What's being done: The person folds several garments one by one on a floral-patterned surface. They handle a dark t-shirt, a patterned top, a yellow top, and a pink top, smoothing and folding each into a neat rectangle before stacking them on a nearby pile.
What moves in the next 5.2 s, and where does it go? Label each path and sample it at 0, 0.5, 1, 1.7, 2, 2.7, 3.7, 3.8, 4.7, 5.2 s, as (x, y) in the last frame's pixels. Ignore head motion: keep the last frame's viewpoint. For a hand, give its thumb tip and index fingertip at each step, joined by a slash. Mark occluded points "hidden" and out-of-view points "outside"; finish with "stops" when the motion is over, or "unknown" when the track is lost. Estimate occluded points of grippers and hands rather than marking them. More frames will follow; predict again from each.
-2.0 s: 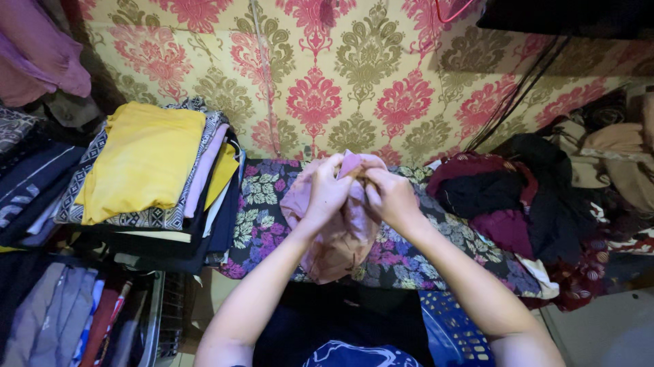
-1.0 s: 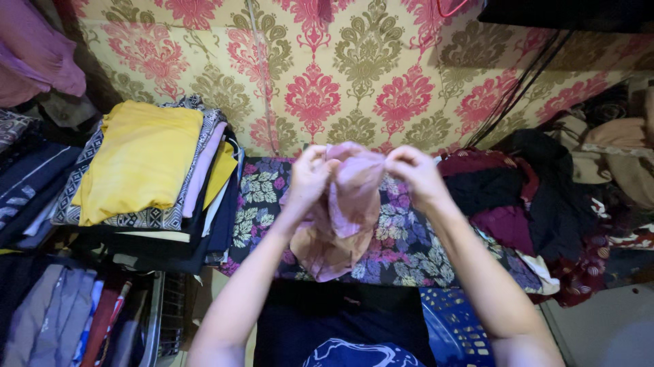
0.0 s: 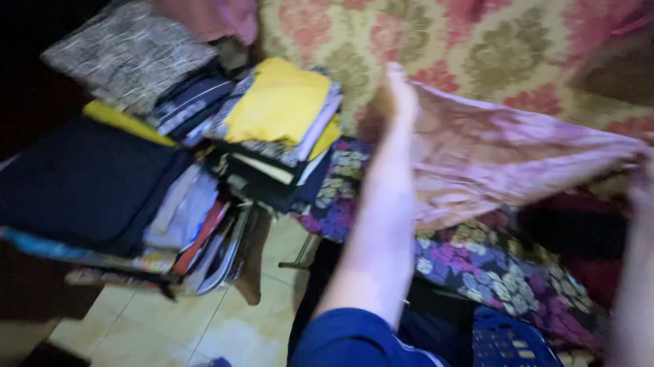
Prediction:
pink patterned cloth: (485, 153) (561, 135) (569, 174) (531, 190) (492, 190) (475, 231) (546, 171) (548, 172) (466, 230) (462, 235)
left hand: (403, 68)/(408, 69) (463, 11)/(462, 14) (443, 49)/(448, 53) (443, 31)/(444, 36) (440, 54)/(445, 48) (406, 230)/(419, 227) (433, 150)/(447, 143) (420, 161)/(434, 153) (369, 235)/(373, 228) (363, 236)/(361, 222)
right hand: (587, 165)/(595, 155) (577, 155)/(577, 148) outside outside outside (556, 287)/(561, 281) outside outside (550, 322)/(555, 306) (541, 323)/(543, 320)

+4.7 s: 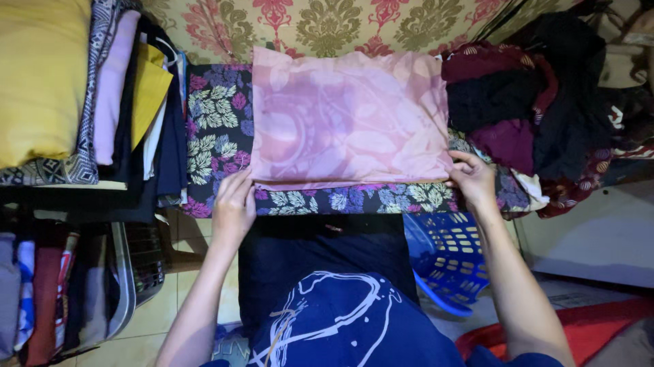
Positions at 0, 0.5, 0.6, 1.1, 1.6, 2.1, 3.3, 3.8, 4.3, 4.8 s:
pink patterned cloth: (350, 120) (351, 123) (351, 125) (349, 118) (363, 94) (355, 82) (333, 151) (338, 134) (335, 94) (334, 122)
left hand: (250, 184)/(250, 175) (252, 179)/(241, 166) (254, 184)/(244, 171) (257, 147)/(248, 142) (137, 41)/(161, 49) (172, 64)/(160, 55) (270, 117)/(248, 95) (229, 62)/(220, 63) (215, 143)/(215, 139) (249, 187)/(254, 179)
right hand: (452, 167)/(454, 150) (446, 170)/(448, 165) (448, 171)/(450, 168) (446, 149)/(445, 135) (587, 51)/(598, 24) (540, 53)/outside (396, 94)/(402, 74) (439, 54)/(444, 51) (496, 112)/(498, 97) (335, 201)/(327, 166)

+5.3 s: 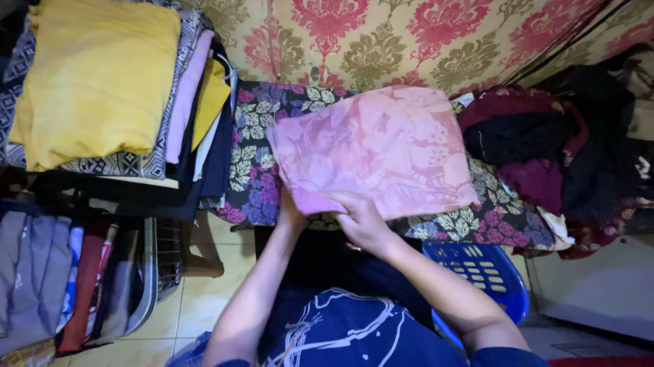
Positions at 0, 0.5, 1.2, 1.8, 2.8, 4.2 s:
pink patterned cloth: (376, 153) (444, 155) (446, 132) (414, 91) (367, 167) (370, 166)
left hand: (318, 183)/(316, 176) (333, 127)/(337, 128) (340, 87)/(326, 44) (299, 85)/(300, 78) (355, 157)/(345, 131) (408, 139)/(393, 121)
right hand: (336, 211)/(320, 195) (524, 114)/(499, 110) (549, 145)/(549, 120) (519, 114)/(526, 90) (364, 162)/(371, 141) (433, 176)/(428, 167)

